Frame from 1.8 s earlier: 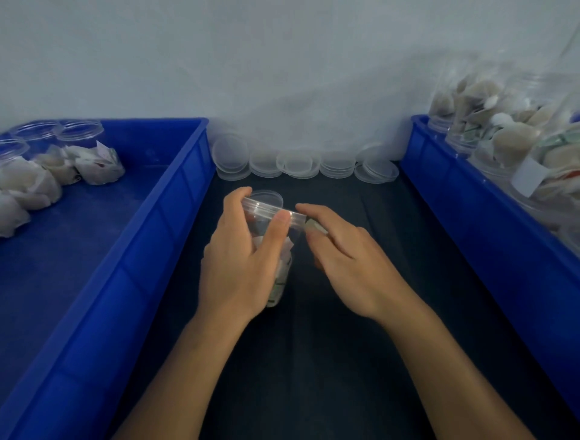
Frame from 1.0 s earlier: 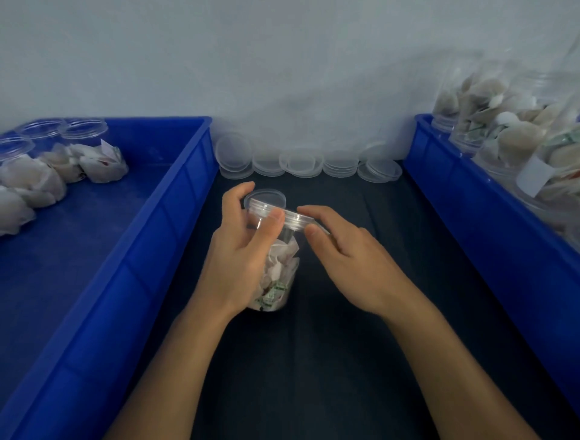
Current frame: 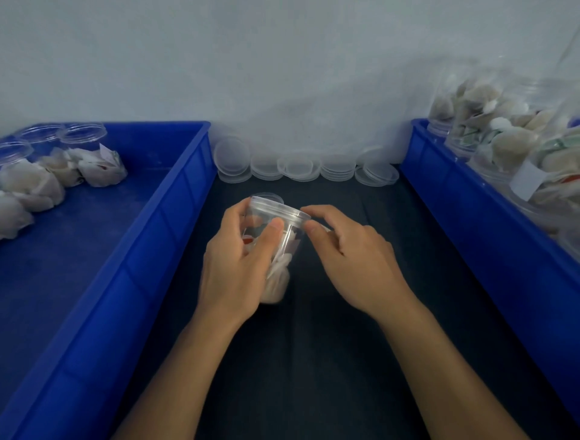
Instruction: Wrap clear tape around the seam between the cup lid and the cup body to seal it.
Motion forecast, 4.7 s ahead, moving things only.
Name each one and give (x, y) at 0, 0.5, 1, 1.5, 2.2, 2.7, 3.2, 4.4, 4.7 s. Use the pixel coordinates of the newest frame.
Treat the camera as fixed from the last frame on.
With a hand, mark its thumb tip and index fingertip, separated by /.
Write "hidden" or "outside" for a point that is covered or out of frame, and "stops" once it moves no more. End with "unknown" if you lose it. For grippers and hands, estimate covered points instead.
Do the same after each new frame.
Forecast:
clear lidded plastic cup of tea bags: (273, 251) (273, 251) (269, 251) (275, 257) (267, 263) (269, 268) (272, 269) stops
roll of clear tape: (328, 232) (327, 237) (335, 237) (335, 242) (326, 240) (332, 244) (330, 240) stops
left hand: (278, 221)/(266, 200) (291, 225)/(263, 204) (281, 220)/(258, 203) (273, 220)/(273, 220) (281, 220)/(258, 194) (269, 218)/(263, 208) (276, 225)/(265, 199) (283, 231)/(263, 195) (284, 225)/(257, 197)
right hand: (311, 221)/(302, 213) (306, 224)/(303, 213) (310, 224)/(311, 205) (308, 225)/(306, 210) (311, 231)/(300, 208) (308, 226)/(304, 210) (310, 224)/(304, 220) (309, 231)/(292, 214) (308, 226)/(295, 216)

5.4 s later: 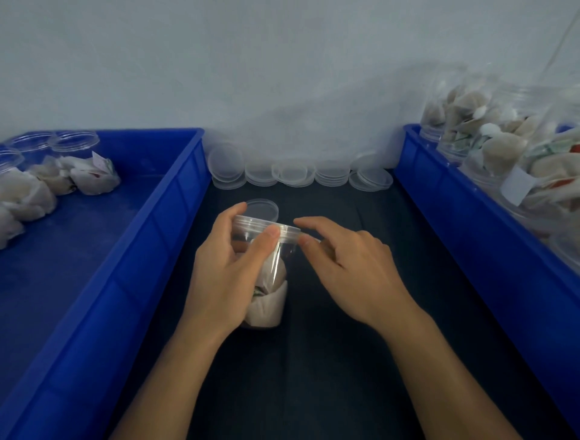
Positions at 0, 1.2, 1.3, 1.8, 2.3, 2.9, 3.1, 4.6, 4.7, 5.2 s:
roll of clear tape: (324, 247) (322, 246) (324, 250) (325, 256) (316, 253) (323, 252) (320, 253) (313, 249) stops
left hand: (271, 229)/(250, 197) (269, 224)/(246, 195) (269, 227)/(249, 196) (275, 234)/(244, 193) (276, 227)/(244, 197) (266, 225)/(250, 202) (269, 229)/(247, 197) (288, 236)/(244, 197) (293, 237)/(244, 193) (284, 236)/(244, 194)
right hand: (305, 236)/(294, 220) (299, 235)/(296, 215) (298, 238)/(296, 214) (297, 244)/(292, 223) (311, 233)/(304, 216) (301, 235)/(293, 219) (300, 237)/(291, 220) (296, 236)/(289, 224) (306, 237)/(290, 224) (298, 242)/(296, 220)

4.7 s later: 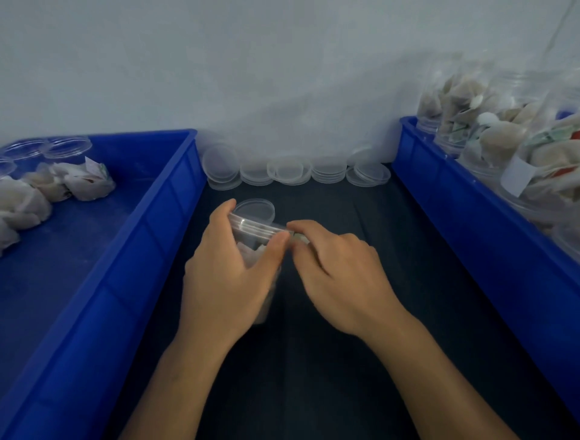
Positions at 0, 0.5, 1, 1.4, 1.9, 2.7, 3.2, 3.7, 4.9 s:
clear lidded plastic cup of tea bags: (255, 267) (252, 269) (249, 269) (253, 270) (251, 270) (268, 282) (275, 291) (269, 288) (288, 288)
roll of clear tape: (304, 243) (308, 245) (302, 247) (305, 250) (318, 255) (328, 248) (323, 262) hidden hidden
left hand: (286, 238)/(235, 193) (276, 237)/(235, 195) (274, 243)/(233, 201) (287, 247)/(242, 202) (288, 244)/(240, 206) (255, 223)/(292, 246) (282, 246)/(280, 234) (275, 240)/(267, 229) (272, 242)/(273, 215)
right hand: (299, 237)/(283, 224) (292, 242)/(290, 220) (286, 240)/(309, 271) (293, 244)/(304, 275) (292, 244)/(326, 271) (314, 243)/(340, 270) (299, 280)/(316, 286) (292, 234)/(273, 213) (298, 238)/(288, 233)

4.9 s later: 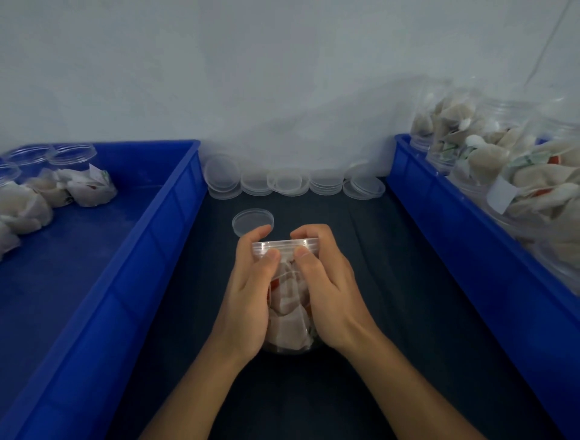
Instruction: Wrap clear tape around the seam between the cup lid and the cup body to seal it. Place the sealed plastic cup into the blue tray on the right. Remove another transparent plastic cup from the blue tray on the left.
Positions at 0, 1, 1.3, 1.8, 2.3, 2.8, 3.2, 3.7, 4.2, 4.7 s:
clear lidded plastic cup of tea bags: (288, 296) (376, 247) outside hidden outside outside outside hidden hidden hidden
right hand: (299, 248)/(289, 243) (353, 195)/(370, 181) outside unknown

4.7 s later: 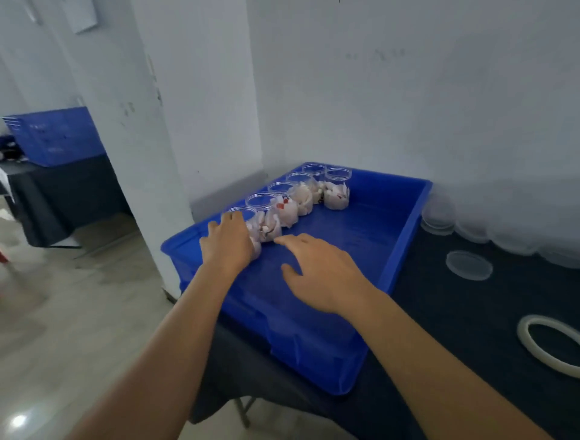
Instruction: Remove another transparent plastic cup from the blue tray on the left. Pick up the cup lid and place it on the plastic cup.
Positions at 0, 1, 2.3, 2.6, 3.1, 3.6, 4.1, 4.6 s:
clear plastic cup of tea bags: (243, 235) (486, 242) (479, 281) (491, 285) (519, 302) (515, 303) (515, 303) (527, 317)
round translucent cup lid: (469, 265) hidden (552, 259) (565, 280) (556, 294) (568, 293) (565, 314) (577, 316)
left hand: (244, 242)/(237, 227) (503, 242)/(504, 235) (513, 304)/(464, 254) (523, 314)/(478, 252) (543, 341)/(523, 262) (543, 342)/(524, 265) (539, 336)/(514, 264) (552, 353)/(525, 285)
right hand: (284, 261)/(276, 233) (488, 246)/(529, 191) outside/(577, 255) outside/(579, 269) outside outside outside/(557, 268) outside/(575, 286)

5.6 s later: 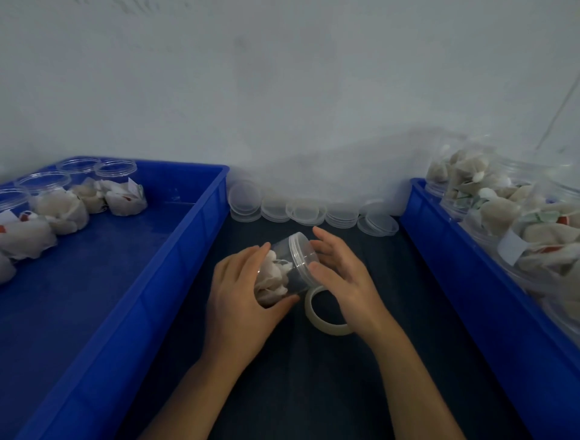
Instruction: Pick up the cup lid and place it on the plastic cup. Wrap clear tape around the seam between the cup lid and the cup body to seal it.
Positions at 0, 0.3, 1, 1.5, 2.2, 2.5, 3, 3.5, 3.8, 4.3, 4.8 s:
roll of clear tape: (332, 310) (332, 310) (332, 310) (332, 310) (332, 310) (332, 310) (323, 260) (308, 238) (307, 241) (303, 242) (300, 245)
clear plastic cup of tea bags: (282, 271) (288, 273) (290, 275) (287, 275) (286, 275) (270, 269) (265, 267) stops
round translucent cup lid: (304, 260) (311, 265) (314, 267) (313, 264) (307, 253) (271, 237) (264, 238) stops
left hand: (297, 303)/(267, 245) (297, 308)/(272, 247) (301, 309)/(277, 247) (302, 308)/(273, 250) (308, 302)/(270, 253) (287, 279)/(248, 252) (280, 268)/(234, 230) (281, 265)/(272, 242) (283, 270)/(274, 258) (276, 267)/(272, 258) (274, 263)/(277, 260)
right hand: (309, 268)/(310, 230) (308, 282)/(310, 231) (307, 275)/(313, 233) (302, 263)/(310, 242) (296, 260)/(316, 239) (308, 272)/(323, 292) (316, 254)/(320, 262) (287, 270)/(286, 244) (287, 271)/(294, 236) (287, 271)/(280, 253) (284, 273)/(279, 254)

